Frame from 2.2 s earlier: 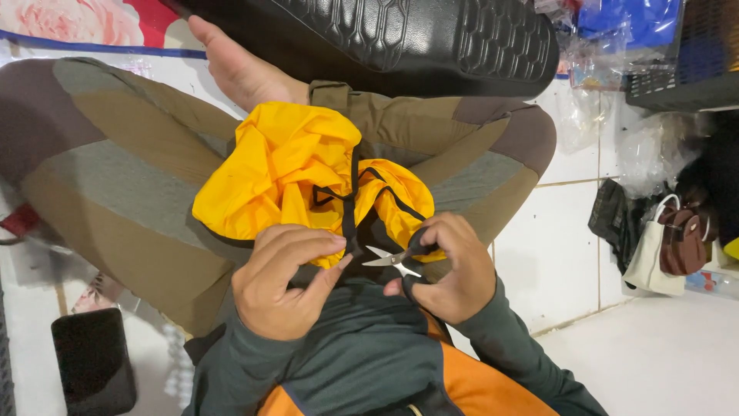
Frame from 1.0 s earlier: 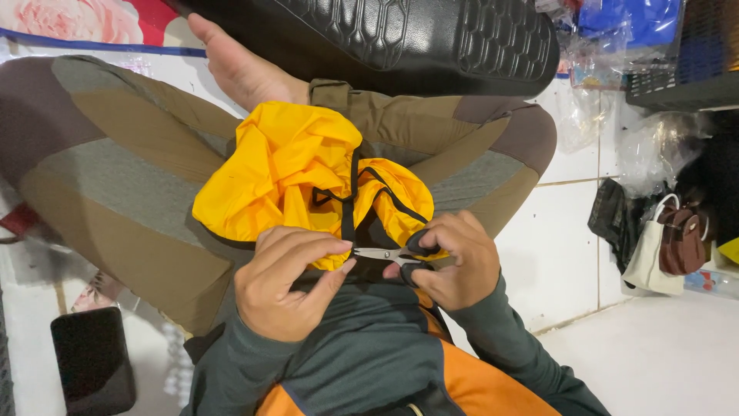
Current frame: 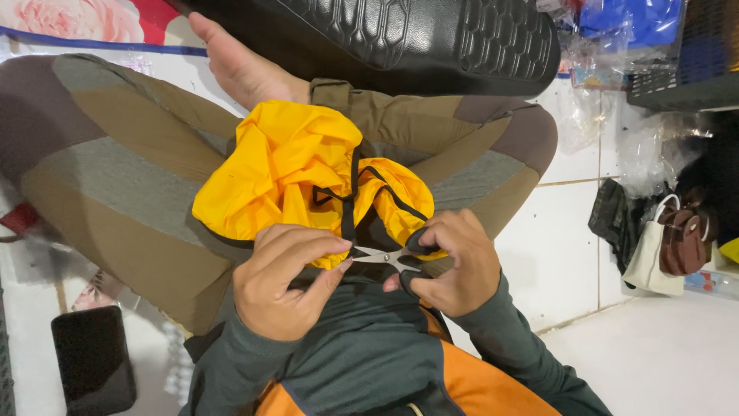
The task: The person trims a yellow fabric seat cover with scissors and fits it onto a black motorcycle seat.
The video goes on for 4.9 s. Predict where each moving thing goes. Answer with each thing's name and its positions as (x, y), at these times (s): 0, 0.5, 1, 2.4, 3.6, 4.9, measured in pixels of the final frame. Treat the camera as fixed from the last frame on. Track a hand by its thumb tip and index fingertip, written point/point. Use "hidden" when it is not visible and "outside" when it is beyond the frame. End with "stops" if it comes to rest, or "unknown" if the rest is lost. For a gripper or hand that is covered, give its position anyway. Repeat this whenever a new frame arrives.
small black-handled scissors: (390, 258) (393, 257) (392, 256) (405, 216) (417, 213) (386, 239)
left hand: (342, 269)/(340, 247) (341, 271)/(344, 248) (346, 270)/(339, 244) (348, 241)/(354, 237) (351, 263)/(349, 245) (349, 253)/(341, 228)
right hand: (388, 288)/(426, 253) (407, 278)/(432, 256) (414, 270)/(426, 258) (379, 249)/(419, 228) (400, 253)/(437, 226) (375, 271)/(420, 245)

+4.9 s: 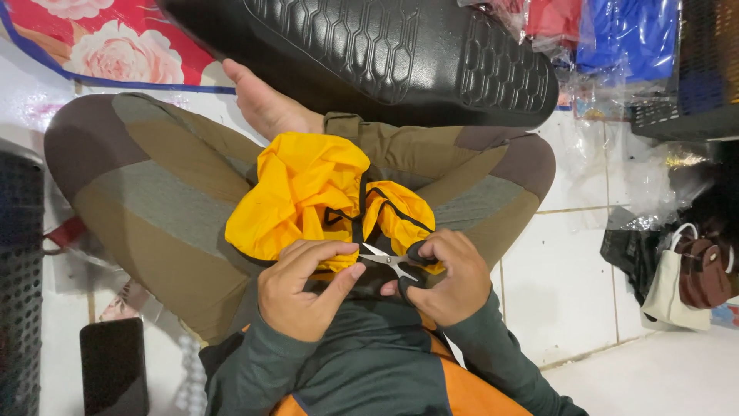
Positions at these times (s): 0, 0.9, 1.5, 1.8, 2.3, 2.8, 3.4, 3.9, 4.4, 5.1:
left hand: (357, 273)/(350, 249) (353, 273)/(343, 256) (354, 270)/(333, 268) (354, 270)/(335, 268) (351, 268)/(330, 265) (350, 270)/(331, 265) (349, 268)/(333, 266) (347, 269)/(331, 266) (348, 270)/(331, 269) (341, 269)/(324, 267)
right hand: (382, 291)/(424, 267) (416, 274)/(430, 260) (416, 269)/(434, 259) (426, 271)/(433, 262) (381, 291)/(427, 252) (379, 284)/(425, 260) (404, 267)/(431, 255) (404, 264)/(428, 257) (414, 256)/(428, 255) (386, 291)/(424, 258)

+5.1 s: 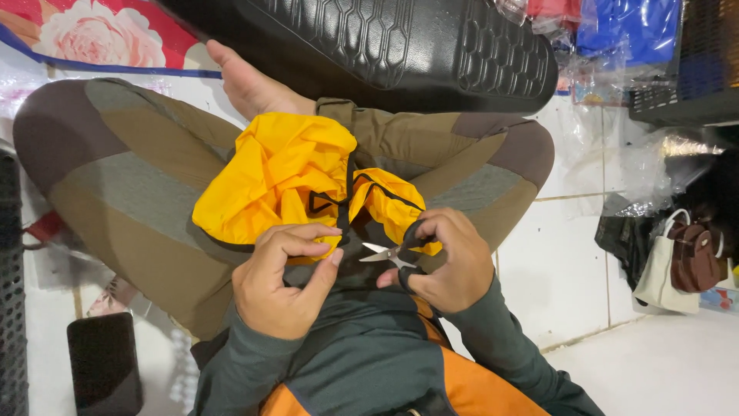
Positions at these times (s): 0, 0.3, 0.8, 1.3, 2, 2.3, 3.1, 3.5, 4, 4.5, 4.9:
small black-handled scissors: (394, 254) (388, 253) (384, 249) (381, 247) (391, 240) (393, 250) (383, 247) (381, 245) (580, 220) (488, 263) (492, 266)
left hand: (335, 257)/(317, 255) (336, 261)/(320, 257) (337, 264)/(324, 260) (335, 261)/(324, 259) (332, 257)/(318, 256) (332, 260)/(317, 256) (333, 263)/(319, 260) (334, 258)/(318, 259) (286, 229)/(275, 203) (201, 209)/(187, 195) (229, 239)/(221, 207)
right hand: (382, 280)/(421, 246) (383, 277)/(426, 245) (387, 267)/(423, 245) (385, 252)/(421, 244) (375, 261)/(427, 235) (381, 277)/(419, 241) (393, 265)/(421, 241) (389, 258)/(420, 247) (556, 215)/(575, 238) (480, 273)/(484, 272) (547, 205)/(549, 211)

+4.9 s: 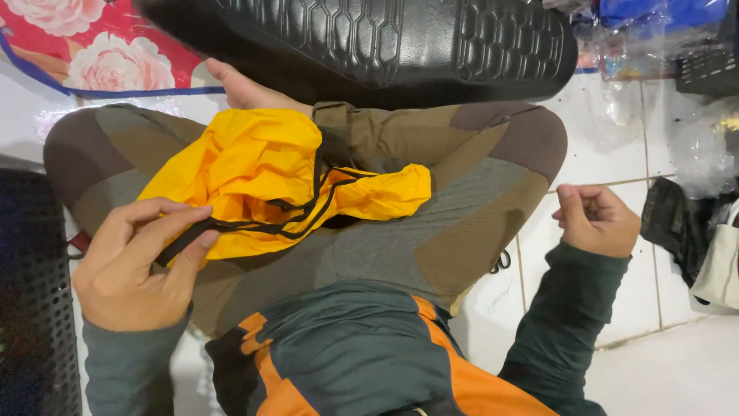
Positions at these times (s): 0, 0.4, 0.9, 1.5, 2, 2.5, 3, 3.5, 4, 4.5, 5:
yellow fabric seat cover with black trim: (268, 181) (245, 192) (267, 199) (281, 195) (277, 190) (286, 178) (295, 197) (289, 197) (281, 203) (276, 201) (269, 205)
left hand: (210, 241)/(198, 210) (182, 270)/(178, 247) (288, 249)/(288, 242) (322, 237)/(313, 222) (336, 242)/(319, 221) (335, 228)/(326, 214) (331, 251)/(319, 227) (339, 257)/(348, 216) (328, 246)/(316, 220) (327, 235)/(310, 217) (327, 231)/(313, 224)
right hand: (556, 194)/(558, 200) (379, 204)/(377, 189) (401, 254)/(385, 266) (390, 280)/(378, 261) (338, 220)/(332, 206) (340, 225)/(331, 219) (346, 228)/(341, 227) (343, 234)/(344, 234) (347, 237)/(342, 228) (329, 251)/(337, 228) (336, 234)/(333, 239)

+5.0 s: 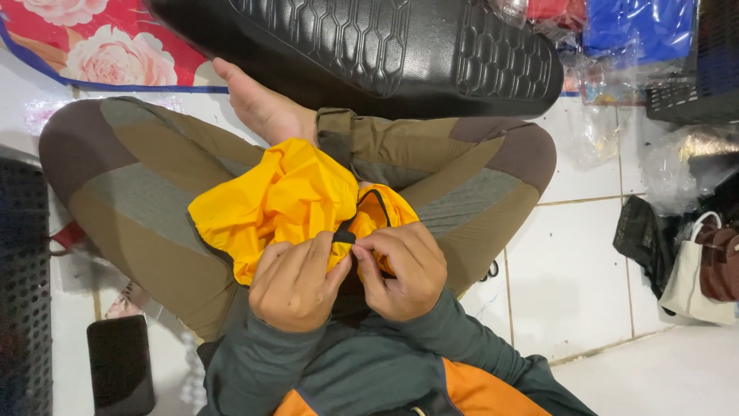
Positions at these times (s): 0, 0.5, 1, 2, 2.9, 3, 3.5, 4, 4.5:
small black-handled scissors: (490, 270) (490, 270) (490, 270) (490, 270) (490, 270) (490, 270) (490, 270) (500, 272) (506, 267)
left hand: (347, 235)/(334, 228) (348, 234)/(337, 224) (332, 251)/(328, 223) (345, 249)/(346, 227) (341, 250)/(345, 224) (340, 244)/(338, 220) (336, 230)/(333, 219) (334, 224)/(326, 224) (332, 223)/(323, 229)
right hand: (358, 238)/(356, 242) (378, 227)/(368, 242) (393, 221)/(385, 210) (371, 247)/(367, 235) (384, 241)/(384, 233) (414, 233)/(414, 228) (495, 254)/(509, 251) (484, 276)/(499, 255) (493, 263)/(508, 251)

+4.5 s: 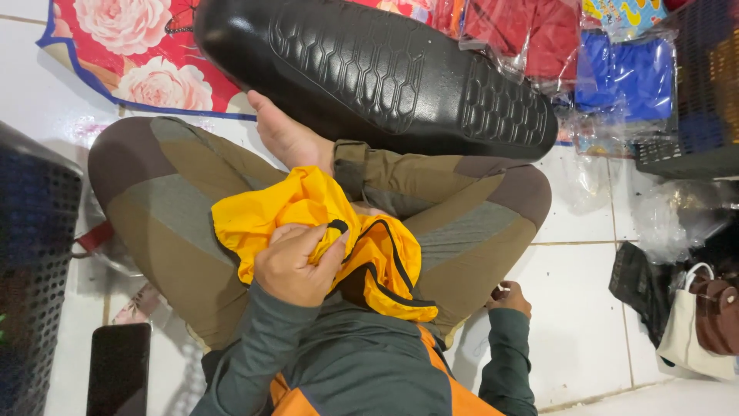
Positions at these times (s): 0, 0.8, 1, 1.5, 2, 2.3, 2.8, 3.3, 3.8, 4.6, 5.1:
yellow fabric seat cover with black trim: (312, 217) (306, 213) (301, 211) (292, 214) (291, 212) (289, 212) (287, 215) (288, 215) (290, 216) (300, 214) (298, 214)
small black-handled scissors: (498, 294) (437, 224) (380, 226) (354, 220) (350, 220) (348, 219) (350, 220) (354, 222) (362, 214) (362, 227) (363, 230)
left hand: (343, 231)/(334, 236) (349, 250)/(343, 228) (346, 254)/(344, 231) (347, 254)/(343, 231) (345, 256)/(344, 232) (346, 255)/(340, 232) (340, 254)/(335, 234) (340, 256)/(335, 235) (339, 256)/(335, 233) (343, 262)/(348, 231) (342, 261)/(347, 232)
right hand: (487, 297)/(502, 287) (419, 295)/(457, 258) (397, 300)/(430, 266) (392, 299)/(427, 270) (390, 298)/(422, 269) (388, 296)/(420, 271) (388, 292)/(413, 272) (387, 292)/(410, 272) (393, 286)/(420, 268) (383, 293)/(422, 269) (377, 293)/(416, 270)

